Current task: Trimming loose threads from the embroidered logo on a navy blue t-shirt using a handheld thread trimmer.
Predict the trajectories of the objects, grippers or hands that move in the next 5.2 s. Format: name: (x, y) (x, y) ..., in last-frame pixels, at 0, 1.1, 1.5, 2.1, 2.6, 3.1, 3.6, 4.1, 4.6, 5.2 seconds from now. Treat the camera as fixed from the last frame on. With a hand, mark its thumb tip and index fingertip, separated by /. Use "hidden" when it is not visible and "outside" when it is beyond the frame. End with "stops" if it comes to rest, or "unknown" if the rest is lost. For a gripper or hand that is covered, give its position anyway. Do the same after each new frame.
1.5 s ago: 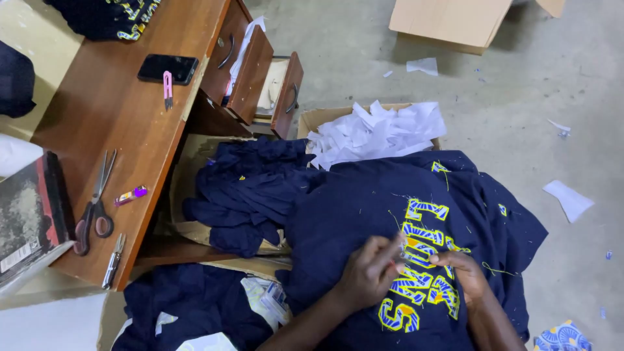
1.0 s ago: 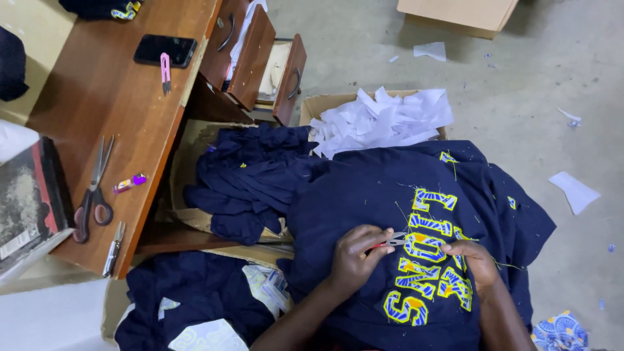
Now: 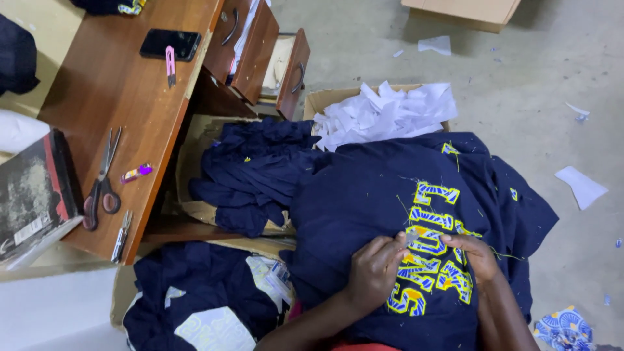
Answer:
red thread snips: (406, 242) (398, 240) (400, 241) (400, 241) (396, 243) (396, 242) (400, 239) (410, 237) (394, 229) (404, 227)
left hand: (403, 248)/(406, 236) (397, 247)/(392, 231) (396, 247)/(400, 234) (399, 247)/(397, 232) (397, 247)/(394, 231) (400, 245)/(399, 228) (399, 244)/(399, 229) (402, 244)/(406, 237) (395, 236)/(397, 220) (399, 233)/(402, 220)

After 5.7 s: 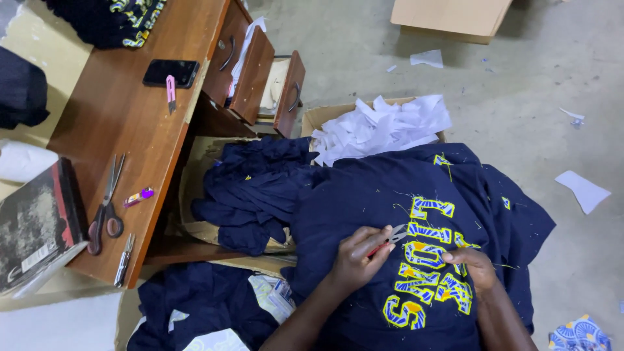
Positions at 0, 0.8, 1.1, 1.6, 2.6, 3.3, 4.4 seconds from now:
red thread snips: (389, 240) (400, 242) (405, 249) (408, 246) (412, 247) (411, 249) (424, 247)
left hand: (391, 245)/(391, 229) (396, 248)/(398, 237) (403, 254)/(404, 241) (405, 252)/(408, 242) (404, 252)/(413, 244) (408, 253)/(412, 242) (412, 252)/(419, 245)
right hand: (445, 258)/(422, 245) (446, 258)/(425, 247) (442, 245)/(422, 230) (446, 241)/(429, 241) (447, 244)/(440, 241) (448, 239)/(430, 234) (448, 241)/(435, 237)

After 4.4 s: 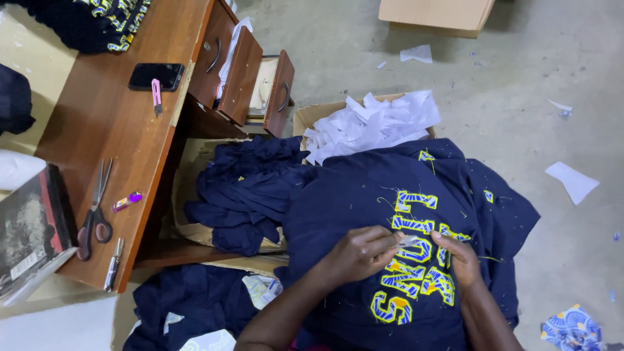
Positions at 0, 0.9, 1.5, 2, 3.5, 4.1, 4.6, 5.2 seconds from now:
red thread snips: (407, 241) (410, 239) (389, 246) (403, 244) (398, 235) (409, 236) (401, 230) (399, 229)
left hand: (395, 247)/(401, 239) (399, 245)/(406, 238) (389, 251)/(394, 241) (395, 252)/(402, 245) (396, 239)/(400, 227) (401, 245)/(408, 235) (396, 236)/(399, 228) (399, 233)/(400, 222)
right hand: (432, 234)/(421, 231) (434, 233)/(427, 227) (434, 241)/(429, 228) (436, 242)/(432, 229) (427, 235)/(421, 223) (434, 230)/(427, 224) (437, 242)/(434, 232) (433, 240)/(429, 233)

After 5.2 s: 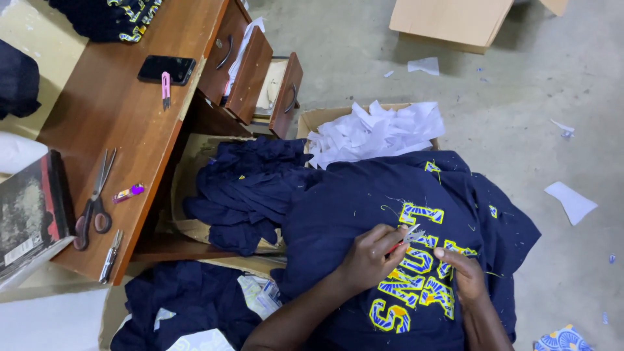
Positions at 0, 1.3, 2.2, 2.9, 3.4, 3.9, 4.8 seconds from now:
red thread snips: (406, 239) (406, 235) (384, 241) (384, 237) (383, 237) (387, 238) (401, 239)
left hand: (406, 243)/(407, 232) (400, 239)/(404, 234) (386, 243)/(386, 230) (388, 242)/(390, 227) (384, 239)/(384, 228) (390, 240)/(391, 228) (393, 243)/(397, 237)
right hand: (435, 252)/(431, 245) (437, 257)/(423, 246) (446, 254)/(424, 239) (449, 258)/(425, 240) (448, 258)/(424, 243) (444, 256)/(424, 242) (445, 251)/(427, 242)

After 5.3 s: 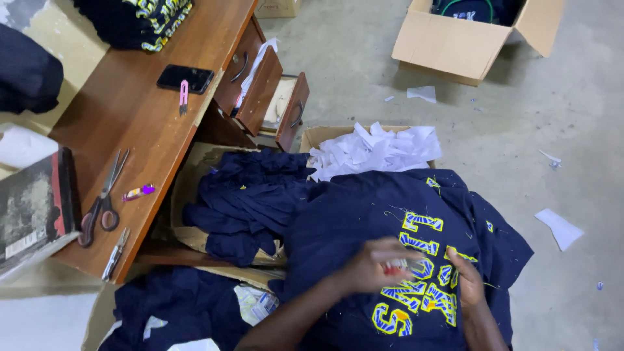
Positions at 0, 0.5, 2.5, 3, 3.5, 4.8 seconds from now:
red thread snips: (397, 265) (359, 138) hidden (402, 189) (364, 186) (394, 280)
left hand: (413, 285)/(423, 259) (383, 174)/(380, 161) (399, 214)/(419, 199) (386, 211)/(396, 186) (365, 206)/(366, 178) (394, 286)/(402, 268)
right hand: (450, 249)/(428, 245) (460, 240)/(427, 246) (468, 238)/(429, 243) (471, 237)/(424, 241) (471, 237)/(425, 240) (440, 273)/(433, 267)

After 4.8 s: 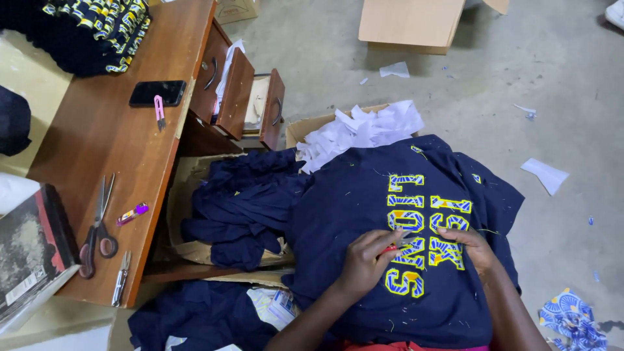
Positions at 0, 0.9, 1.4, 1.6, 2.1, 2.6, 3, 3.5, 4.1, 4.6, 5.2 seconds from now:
red thread snips: (396, 245) (407, 242) (407, 242) (385, 232) (389, 231) (376, 231) (378, 231) (375, 239) (379, 235) (381, 234) (387, 229)
left hand: (397, 251)/(401, 231) (405, 247)/(409, 239) (403, 245)/(406, 236) (393, 237)/(392, 223) (397, 236)/(401, 224) (382, 236)/(381, 218) (383, 235)/(381, 220) (385, 241)/(383, 224) (389, 237)/(384, 219) (381, 237)/(381, 225) (385, 236)/(385, 224)
right hand: (439, 231)/(432, 227) (439, 239)/(433, 229) (441, 239)/(433, 229) (444, 238)/(436, 232) (445, 240)/(436, 232) (451, 238)/(434, 226) (456, 239)/(437, 228) (434, 239)/(429, 232) (426, 237)/(418, 224) stops

